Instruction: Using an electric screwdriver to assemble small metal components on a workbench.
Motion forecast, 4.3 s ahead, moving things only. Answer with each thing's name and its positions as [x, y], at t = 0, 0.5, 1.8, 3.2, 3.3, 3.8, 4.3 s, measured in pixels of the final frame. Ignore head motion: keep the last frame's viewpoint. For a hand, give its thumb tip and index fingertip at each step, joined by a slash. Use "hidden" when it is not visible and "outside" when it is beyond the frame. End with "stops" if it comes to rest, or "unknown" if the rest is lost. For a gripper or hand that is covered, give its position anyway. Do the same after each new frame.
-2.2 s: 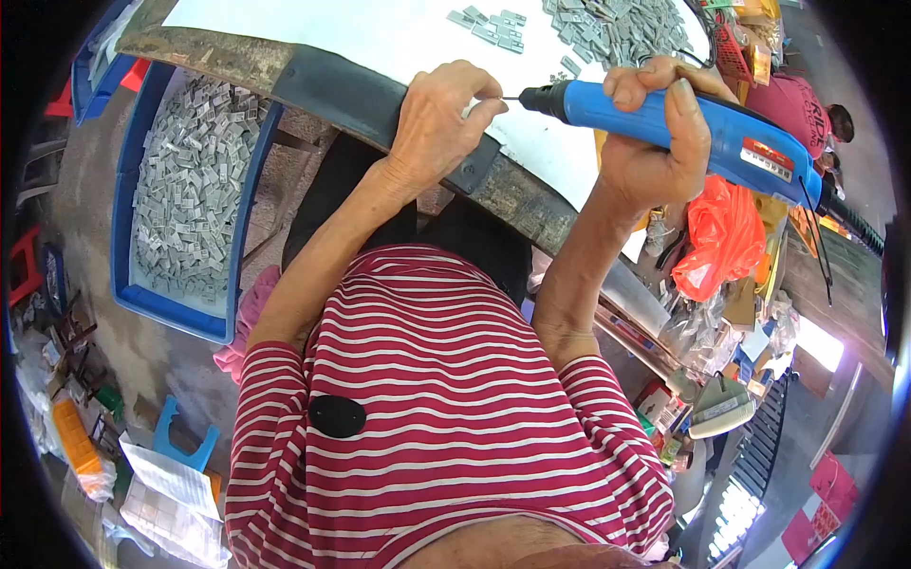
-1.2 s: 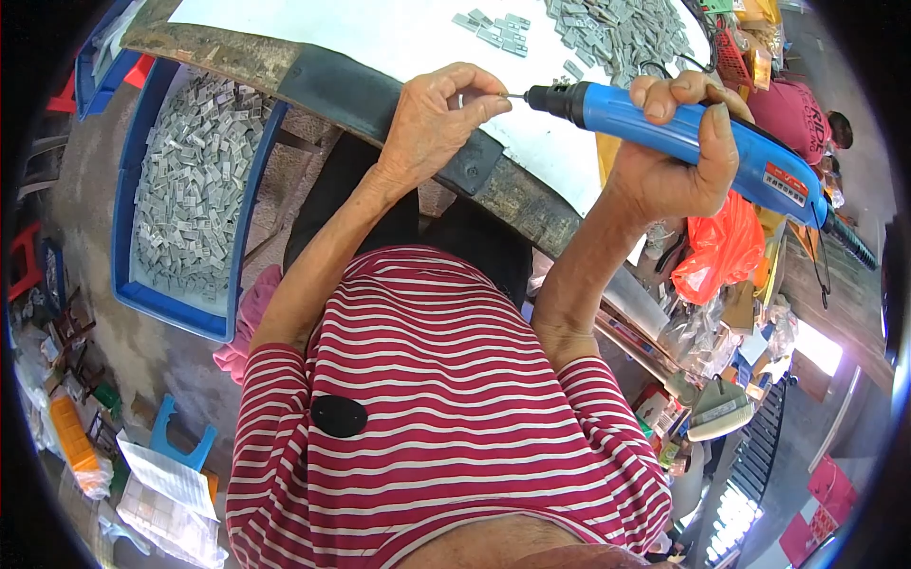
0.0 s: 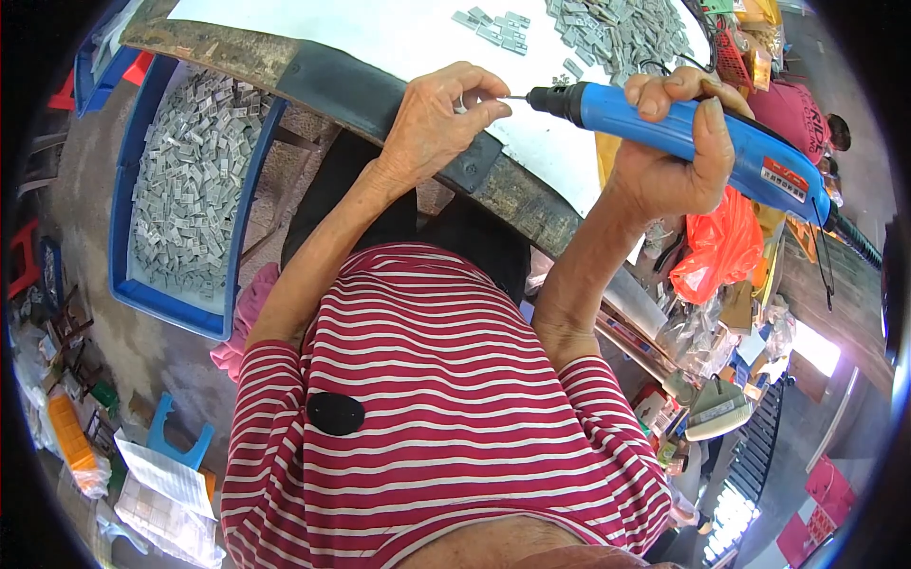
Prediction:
blue electric screwdriver: [695, 132] [708, 151] [682, 99] [639, 59] [631, 55] [636, 63] [628, 52]
small grey metal plate: [465, 20] hidden [493, 91] stops
left hand: [504, 114]/[502, 100] [474, 39]/[482, 25] [483, 83]/[485, 76] [488, 86]/[492, 77] [486, 88]/[488, 77] stops
right hand: [713, 123]/[724, 81] [714, 123]/[724, 97] [645, 59]/[655, 48] [564, 31]/[569, 16] [618, 46]/[633, 25] [569, 25]/[601, 16] [586, 51]/[618, 27]

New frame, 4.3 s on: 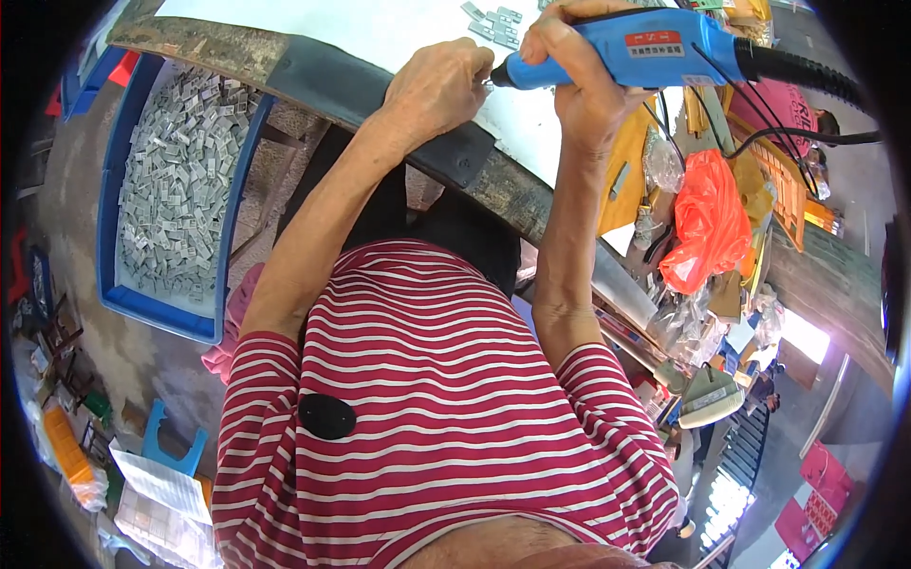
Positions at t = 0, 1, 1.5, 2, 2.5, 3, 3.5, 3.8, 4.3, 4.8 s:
blue electric screwdriver: [629, 50] [698, 147] [689, 123] [677, 112] [674, 114] [671, 121] [672, 122] [674, 126] [682, 127] [687, 114]
small grey metal plate: [487, 87] [481, 81] [273, 61] hidden hidden hidden hidden hidden hidden hidden
left hand: [477, 83]/[476, 75] [478, 88]/[481, 72] [273, 70]/[276, 44] [158, 167]/[152, 153] [432, 84]/[446, 65] [507, 92]/[507, 78] [499, 86]/[499, 76] [504, 87]/[501, 78] [498, 57]/[503, 51] [500, 50]/[513, 58]
right hand: [588, 48]/[619, 25] [678, 108]/[695, 103] [667, 83]/[687, 81] [667, 80]/[677, 72] [675, 85]/[680, 79] [676, 95]/[680, 86] [681, 99]/[681, 90] [683, 104]/[681, 95] [706, 108]/[709, 93] [715, 102]/[727, 77]

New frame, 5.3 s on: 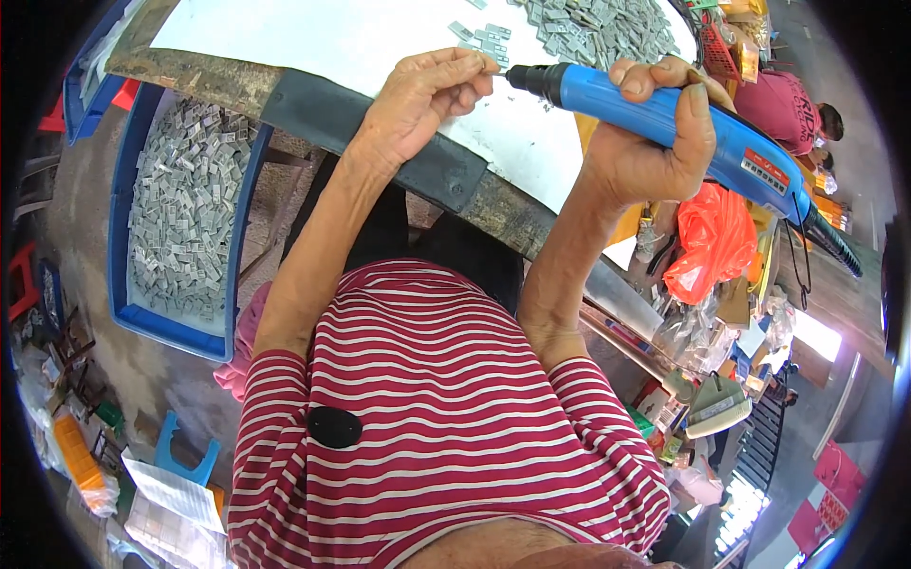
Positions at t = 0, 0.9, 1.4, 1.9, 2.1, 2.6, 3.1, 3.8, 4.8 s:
blue electric screwdriver: [669, 119] [672, 117] [676, 120] [677, 122] [675, 121] [683, 128] [682, 151] [670, 126] [628, 65]
left hand: [474, 62]/[494, 69] [478, 66]/[497, 72] [481, 67]/[498, 78] [486, 71]/[500, 86] [486, 71]/[499, 86] [476, 66]/[497, 74] [475, 51]/[478, 37] [466, 87]/[466, 73] [468, 90]/[463, 81]
right hand: [693, 102]/[710, 76] [707, 104]/[710, 81] [698, 104]/[717, 76] [701, 97]/[710, 76] [700, 98]/[710, 77] [709, 111]/[719, 87] [699, 130]/[706, 109] [671, 90]/[673, 77] [584, 29]/[581, 21]

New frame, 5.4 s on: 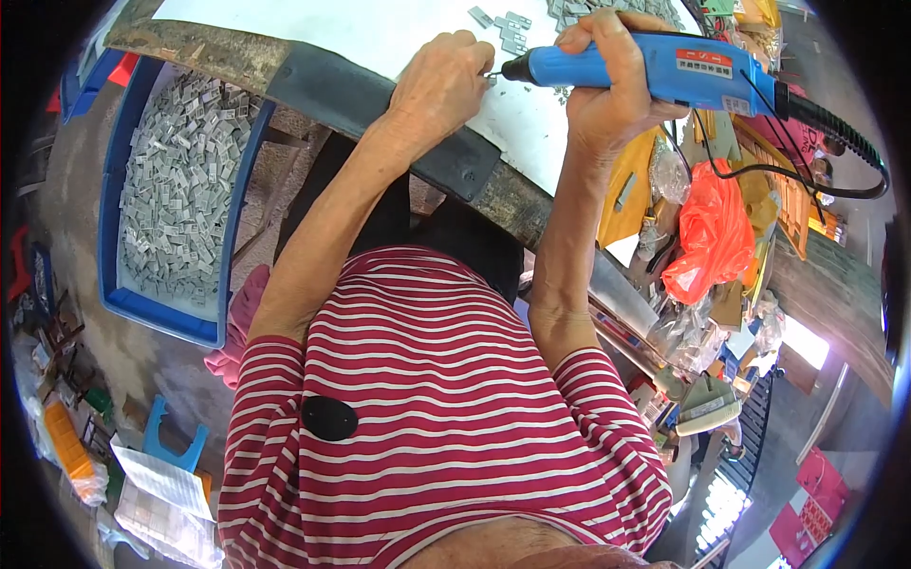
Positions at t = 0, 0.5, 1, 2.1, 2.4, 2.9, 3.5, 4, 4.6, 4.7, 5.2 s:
blue electric screwdriver: [655, 68] [645, 59] [640, 47] [665, 112] [673, 123] [674, 127] [676, 137] stops
small grey metal plate: [490, 81] [488, 81] [489, 81] [485, 75] [490, 70] [194, 122] hidden hidden hidden hidden hidden
left hand: [482, 78]/[480, 68] [481, 78]/[477, 68] [483, 79]/[477, 69] [483, 76]/[477, 64] [488, 72]/[481, 61] [201, 116]/[192, 109] [474, 110]/[476, 84] [496, 108]/[490, 96] [492, 106]/[486, 93] [494, 105]/[490, 92] [494, 108]/[491, 99]
right hand: [604, 26]/[609, 18] [600, 17]/[615, 10] [583, 15]/[594, 3] [631, 71]/[640, 57] [657, 85]/[661, 74] [669, 91]/[674, 80] [706, 122]/[717, 104] [707, 129]/[709, 106] [702, 125]/[701, 104] [702, 126]/[702, 106] [686, 119]/[701, 96]

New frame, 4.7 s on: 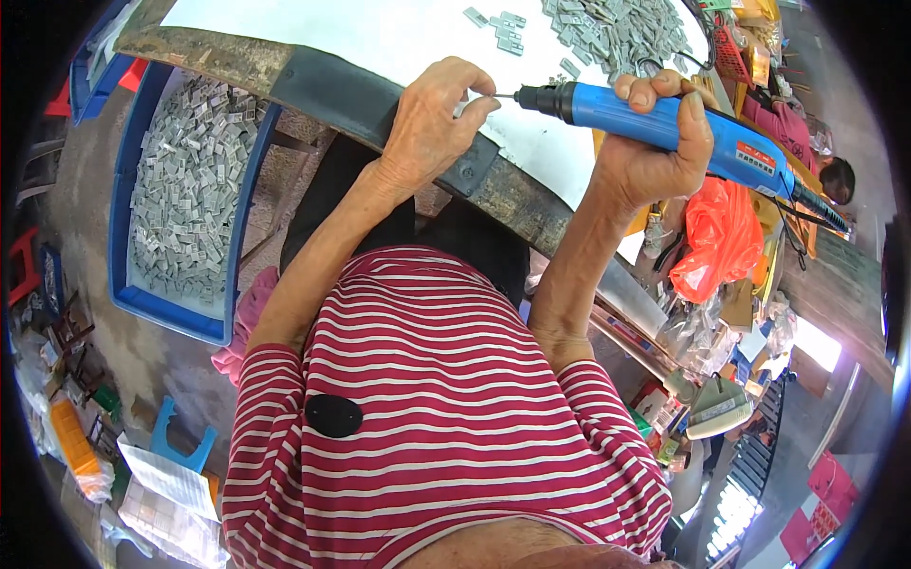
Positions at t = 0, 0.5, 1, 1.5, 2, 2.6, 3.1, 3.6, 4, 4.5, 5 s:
blue electric screwdriver: [669, 125] [669, 125] [677, 126] [691, 149] [688, 151] [686, 138] [655, 65] [632, 44] [626, 40] [607, 28] [615, 29]
small grey metal plate: [510, 47] [510, 47] [510, 47] [510, 47] [499, 58] [487, 73] [484, 80] stops
left hand: [489, 102]/[484, 89] [489, 105]/[486, 96] [492, 107]/[488, 89] [498, 51]/[512, 37] [490, 55]/[502, 44] [479, 64]/[483, 55] [479, 79]/[473, 67] stops
right hand: [694, 108]/[692, 88] [674, 100]/[688, 76] [688, 97]/[686, 79] [702, 125]/[709, 102] [695, 124]/[703, 104] [690, 107]/[695, 90] [622, 23]/[624, 16] [575, 12]/[564, 4] [554, 7]/outside [573, 3]/outside outside

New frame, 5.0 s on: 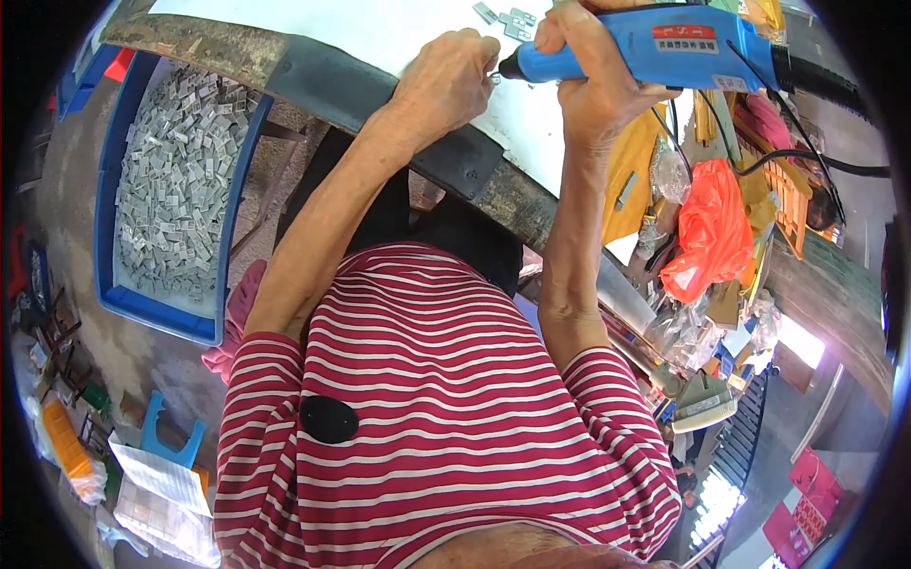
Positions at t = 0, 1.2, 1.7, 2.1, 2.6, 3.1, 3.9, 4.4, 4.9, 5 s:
blue electric screwdriver: [643, 48] [648, 103] [656, 121] [669, 134] [695, 161] [676, 136] [681, 142] [685, 150] stops
small grey metal plate: [494, 80] hidden [493, 90] [440, 77] [357, 66] hidden hidden hidden hidden hidden
left hand: [484, 76]/[479, 66] [482, 76]/[481, 74] [485, 84]/[486, 70] [487, 79]/[484, 67] [350, 74]/[345, 54] [147, 202]/[141, 191] [340, 71]/[352, 52] [501, 93]/[517, 78] [528, 99]/[530, 83] [528, 99]/[528, 83]
right hand: [581, 6]/outside [548, 60]/[605, 37] [584, 74]/[618, 41] [625, 99]/[659, 63] [679, 122]/[698, 108] [653, 96]/[672, 89] [673, 106]/[681, 101] [679, 115]/[687, 108] [696, 126]/[698, 114] [695, 125]/[699, 115]

